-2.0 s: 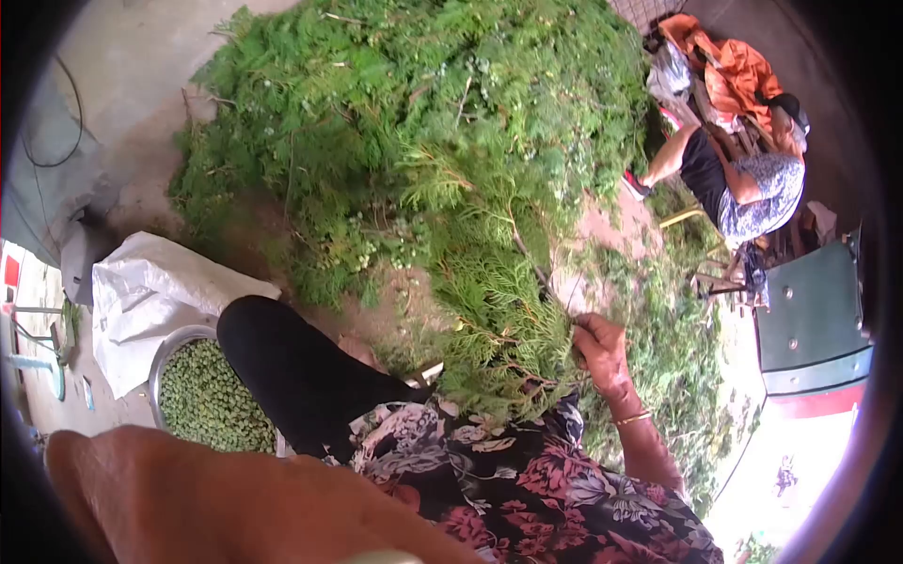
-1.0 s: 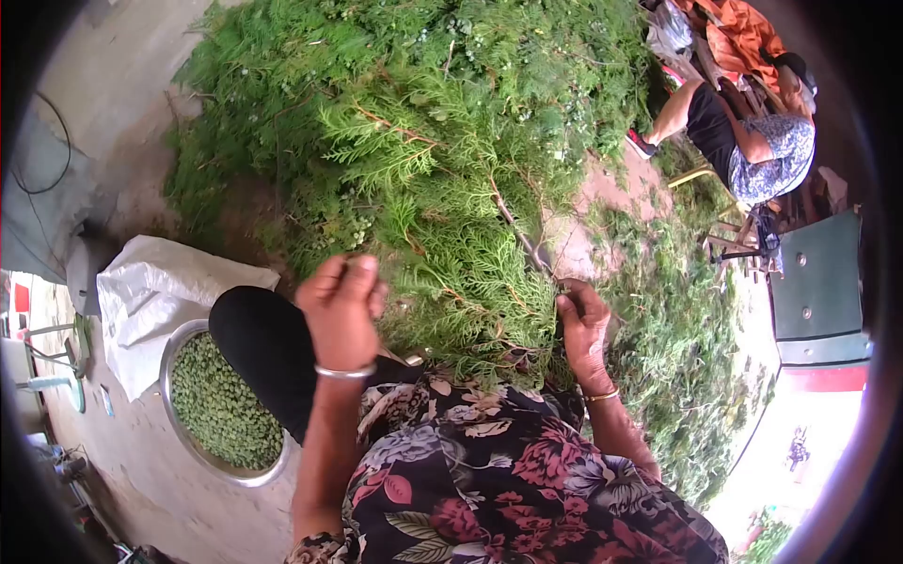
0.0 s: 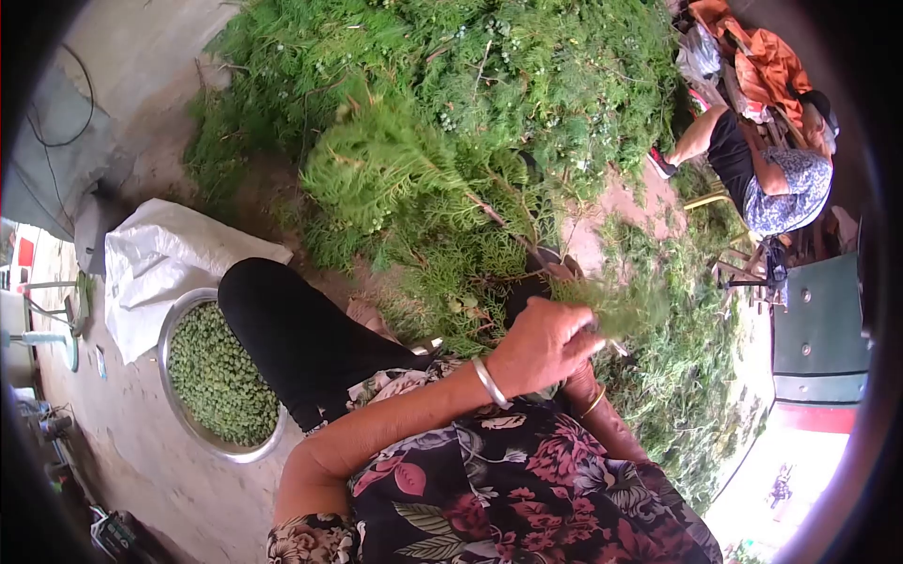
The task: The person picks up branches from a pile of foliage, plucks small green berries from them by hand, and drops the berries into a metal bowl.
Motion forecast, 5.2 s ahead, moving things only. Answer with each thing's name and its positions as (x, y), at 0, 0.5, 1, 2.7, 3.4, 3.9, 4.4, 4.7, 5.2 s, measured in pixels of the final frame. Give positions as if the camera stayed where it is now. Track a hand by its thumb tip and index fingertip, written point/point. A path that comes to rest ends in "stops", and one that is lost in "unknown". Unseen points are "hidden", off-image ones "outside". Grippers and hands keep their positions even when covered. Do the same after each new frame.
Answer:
leafy green cypress branch: (451, 219) (474, 208) (473, 212) (486, 214) (494, 214) stops
left hand: (597, 338)/(583, 330) (491, 300)/(469, 295) (481, 289)/(455, 299) (483, 293)/(477, 301) (414, 280)/(413, 286) (471, 324)/(490, 297) (469, 327)/(490, 291) (452, 328)/(483, 313) (437, 289)/(437, 302)
right hand: (537, 335)/(540, 297) (557, 276)/(560, 264) (562, 286)/(561, 280) (567, 296)/(555, 294) (580, 293)/(571, 272) (572, 296)/(583, 289) (574, 292)/(559, 292) (581, 291)/(567, 289) (578, 282)/(570, 279)

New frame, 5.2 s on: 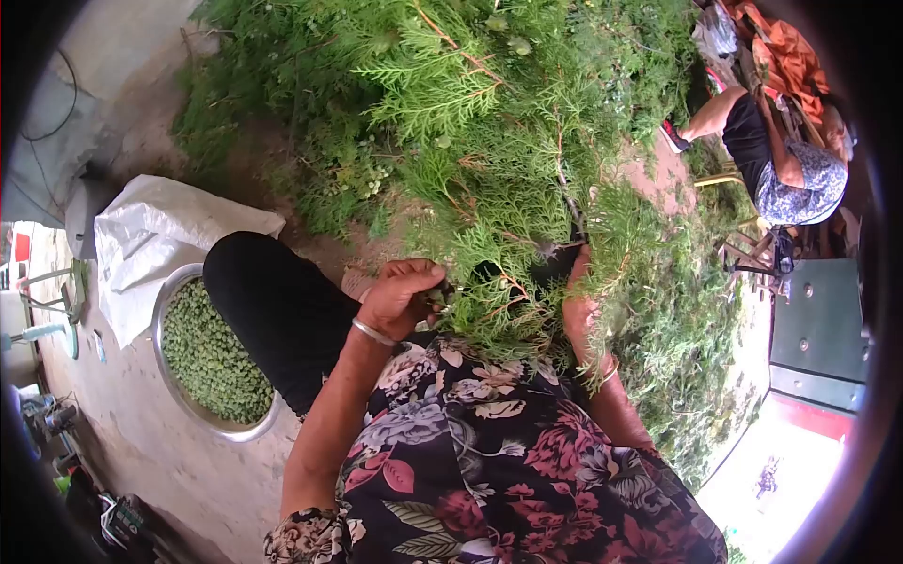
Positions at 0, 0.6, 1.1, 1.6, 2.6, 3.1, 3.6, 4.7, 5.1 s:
leafy green cypress branch: (508, 176) (498, 176) (514, 177) (506, 174) (472, 192) (470, 197) (477, 201) (458, 204) (455, 201)
left hand: (439, 267)/(439, 281) (460, 319)/(426, 316) (355, 294)/(369, 281) (488, 294)/(482, 286) (419, 248)/(419, 251) (470, 242)/(473, 240) (545, 256)/(551, 265) (451, 290)/(449, 252) (442, 272)/(430, 261)
right hand: (591, 260)/(582, 256) (597, 267)/(578, 261) (595, 266)/(581, 250) (576, 273)/(567, 265) (600, 265)/(594, 240) (608, 274)/(610, 243) (576, 286)/(551, 255) (592, 257)/(577, 228) (582, 282)/(568, 232)

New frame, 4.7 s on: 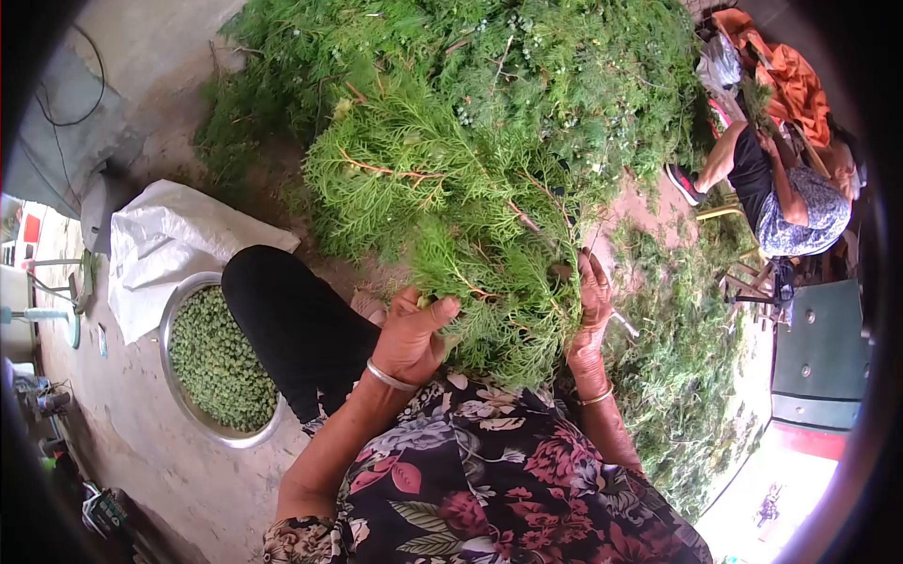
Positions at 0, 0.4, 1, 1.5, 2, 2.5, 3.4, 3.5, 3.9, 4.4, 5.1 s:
leafy green cypress branch: (466, 233) (463, 230) (467, 227) (474, 221) (466, 220) (470, 229) (474, 220) (474, 218) (477, 223) (468, 215) (461, 214)
handful of small green berries: hidden hidden (412, 291) (273, 305) hidden hidden hidden hidden hidden hidden hidden
left hand: (456, 308)/(455, 275) (448, 293)/(438, 282) (446, 300)/(439, 284) (279, 295)/(287, 279) (190, 337)/(178, 329) (443, 179)/(420, 167) (433, 170)/(425, 165) (434, 172)/(431, 156) (394, 137)/(394, 115) (409, 162)/(397, 158) (222, 116)/(243, 114)
right hand: (585, 284)/(573, 258) (574, 306)/(565, 261) (570, 286)/(563, 257) (573, 295)/(576, 254) (576, 284)/(578, 254) (569, 284)/(565, 265) (572, 289)/(569, 270) (571, 292)/(568, 270) (574, 292)/(567, 268) (573, 298)/(569, 267) (591, 294)/(568, 268)

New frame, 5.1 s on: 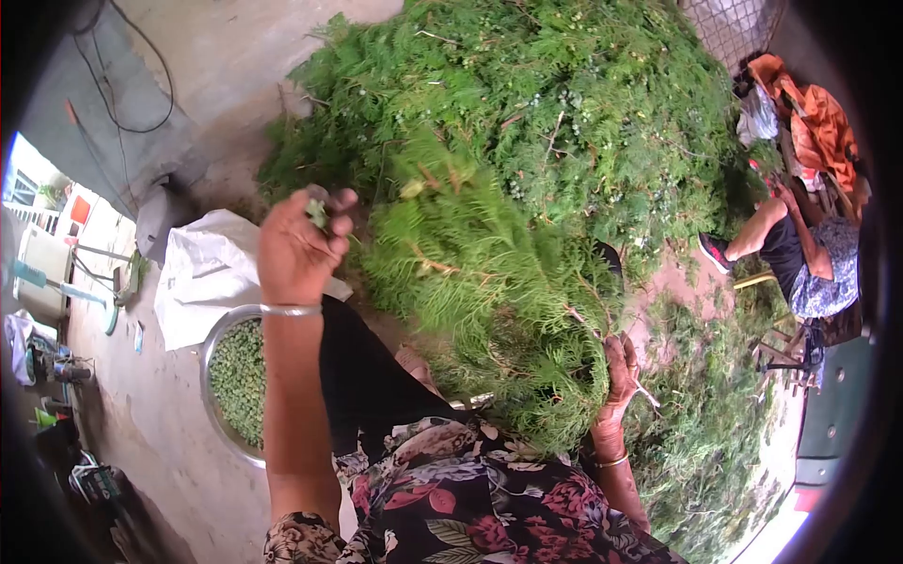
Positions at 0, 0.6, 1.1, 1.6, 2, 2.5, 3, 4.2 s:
leafy green cypress branch: (505, 293) (516, 303) (551, 307) (573, 297) (571, 310) (570, 313) (569, 317) (531, 323)
handful of small green berries: (317, 214) hidden hidden hidden hidden hidden (344, 304) hidden
left hand: (304, 191)/(322, 193) (516, 373)/(522, 350) (560, 431)/(578, 385) (487, 430)/(499, 407) (522, 340)/(507, 335) (518, 324)/(513, 332) (336, 291)/(342, 282) (608, 397)/(629, 358)
right hand: (612, 373)/(597, 347) (608, 360)/(617, 335) (625, 368)/(625, 360) (611, 402)/(615, 391) (615, 400)/(619, 389) (615, 414)/(618, 394) (614, 410)/(618, 398) (660, 402)/(647, 401)

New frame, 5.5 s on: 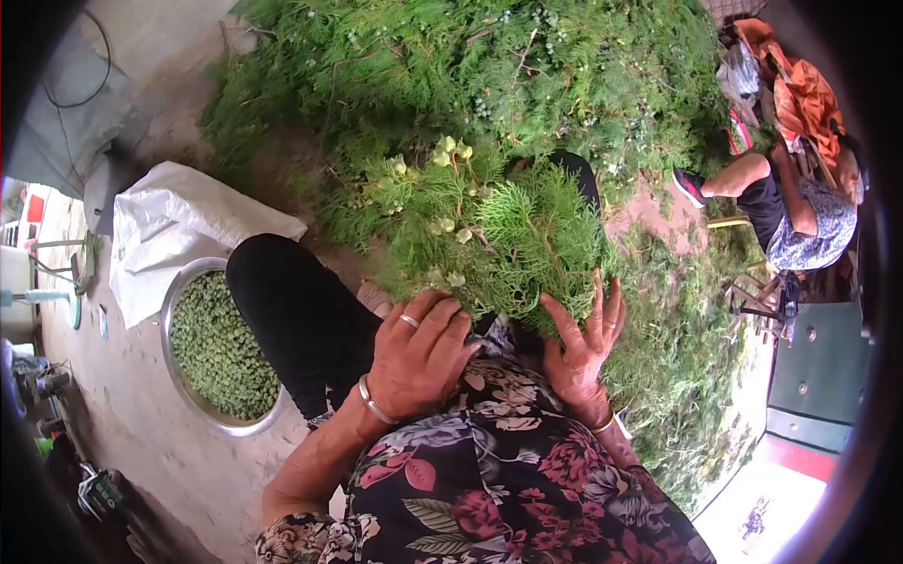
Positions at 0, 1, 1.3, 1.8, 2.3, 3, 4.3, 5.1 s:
left hand: (465, 343)/(465, 319) (459, 292)/(451, 268) (457, 285)/(448, 270) (437, 278)/(428, 268) (362, 276)/(373, 268) (458, 294)/(445, 304) (444, 301)/(421, 320) (426, 285)/(416, 283)

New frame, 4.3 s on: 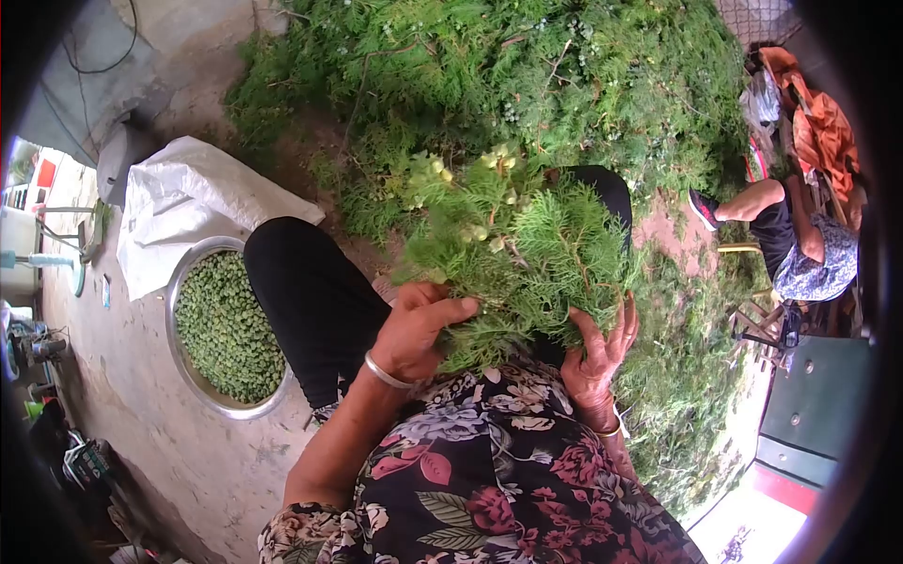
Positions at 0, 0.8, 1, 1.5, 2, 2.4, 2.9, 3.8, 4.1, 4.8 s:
handful of small green berries: hidden hidden hidden (258, 283) (245, 290) (235, 295) (224, 301) hidden hidden hidden
left hand: (472, 301)/(449, 317) (454, 283)/(443, 280) (454, 277)/(446, 282) (249, 253)/(259, 257) (445, 276)/(436, 270) (422, 284)/(424, 284) (203, 275)/(212, 256) (492, 305)/(493, 292) (497, 262)/(470, 233) (503, 247)/(494, 227)

